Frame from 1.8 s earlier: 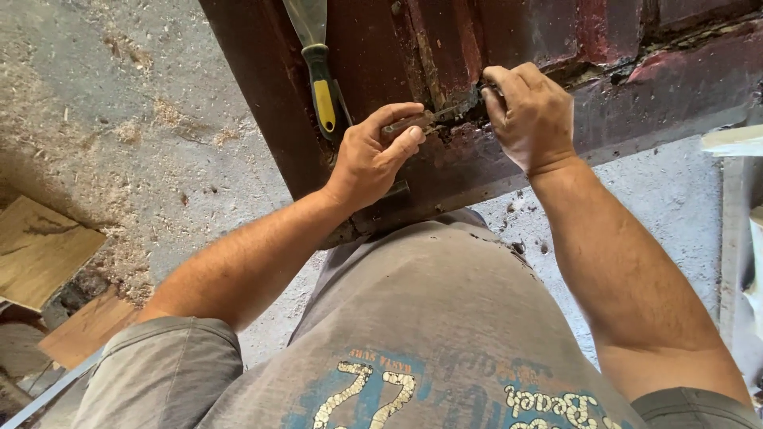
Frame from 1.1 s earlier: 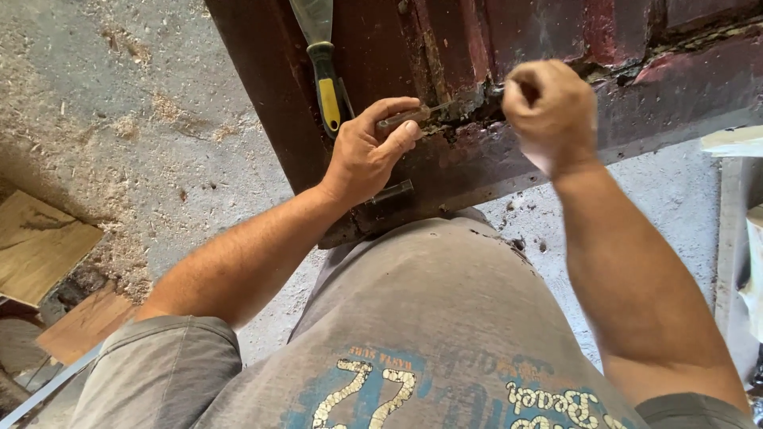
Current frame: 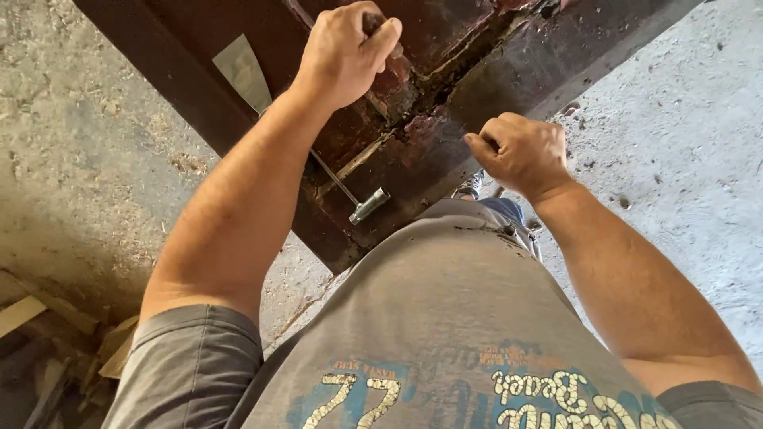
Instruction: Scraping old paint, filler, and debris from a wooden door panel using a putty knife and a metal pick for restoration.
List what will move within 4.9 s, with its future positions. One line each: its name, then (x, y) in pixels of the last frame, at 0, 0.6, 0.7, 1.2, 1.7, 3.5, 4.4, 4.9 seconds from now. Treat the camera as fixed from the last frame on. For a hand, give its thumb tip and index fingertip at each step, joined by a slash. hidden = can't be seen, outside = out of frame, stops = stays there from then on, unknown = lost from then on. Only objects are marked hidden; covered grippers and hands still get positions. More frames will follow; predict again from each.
metal pick with brown handle: (381, 36) (381, 43) (379, 41) (386, 53) (419, 43) hidden (433, 30) (423, 32)
left hand: (393, 26)/(382, 57) (397, 37)/(391, 60) (398, 33)/(391, 57) (398, 40)/(391, 65) (411, 2)/(407, 11) unknown

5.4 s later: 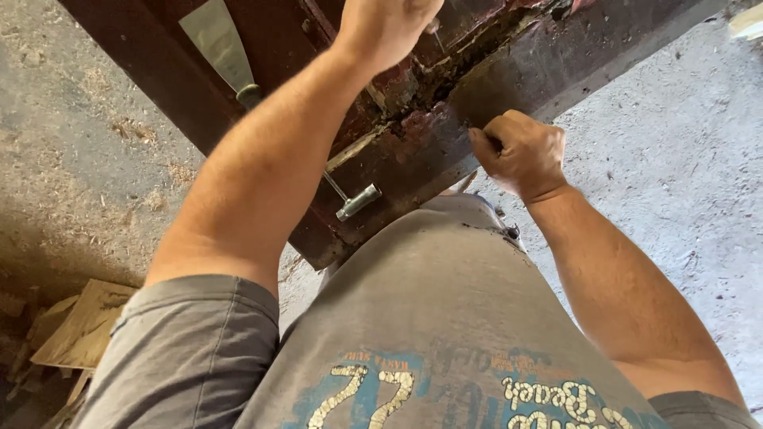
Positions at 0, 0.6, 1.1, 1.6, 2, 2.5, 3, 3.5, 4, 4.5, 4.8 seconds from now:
metal pick with brown handle: (432, 25) hidden hidden (449, 5) (456, 1) outside outside outside outside outside outside
right hand: (475, 126)/(490, 146) (474, 131)/(490, 145) (474, 126)/(489, 143) (476, 127)/(489, 143) (475, 126)/(490, 146) (475, 128)/(490, 143) (504, 108)/(522, 129) (497, 100)/(525, 119) (499, 99)/(526, 121) (502, 98)/(532, 122) (499, 98)/(526, 119)

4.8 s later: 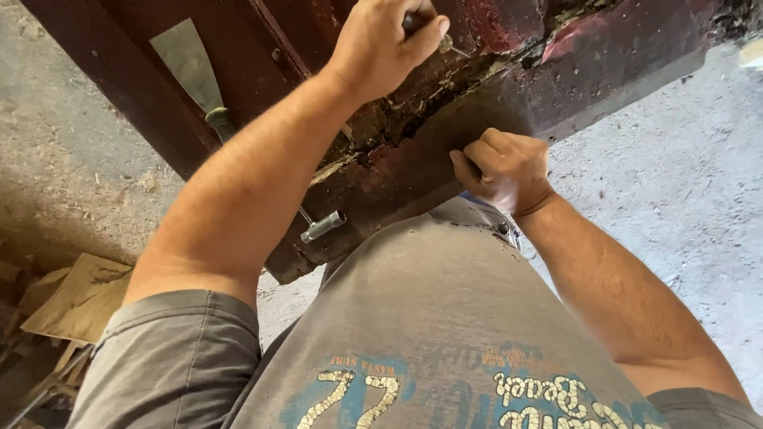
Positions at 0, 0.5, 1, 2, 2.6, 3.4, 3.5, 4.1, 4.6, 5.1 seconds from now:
metal pick with brown handle: (429, 33) (444, 27) (446, 24) (444, 30) (432, 33) (407, 44) (408, 45) (394, 59) (420, 137) (442, 171)
left hand: (445, 24)/(432, 37) (449, 0)/(427, 37) outside/(442, 23) (444, 5)/(437, 33) (433, 7)/(425, 24) (420, 28)/(403, 47) (417, 24)/(404, 53) (413, 55)/(407, 66) (421, 155)/(423, 113) (441, 215)/(442, 152)
right hand: (457, 145)/(481, 168) (456, 144)/(479, 167) (456, 145)/(478, 167) (457, 146)/(480, 167) (457, 146)/(481, 169) (458, 145)/(485, 171) (457, 146)/(484, 170) (457, 147)/(481, 170) (455, 149)/(476, 166) (441, 164)/(458, 156)

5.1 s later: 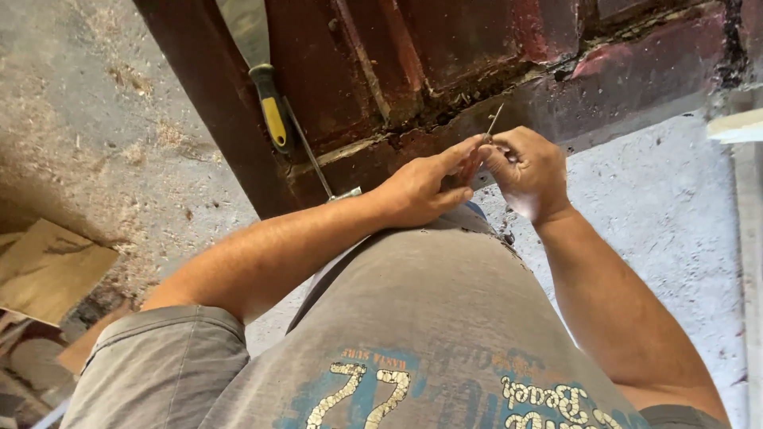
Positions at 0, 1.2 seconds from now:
metal pick with brown handle: (475, 155) (524, 145)
left hand: (471, 195)/(480, 135) (285, 113)/(240, 66)
right hand: (474, 149)/(488, 147) (511, 149)/(534, 136)

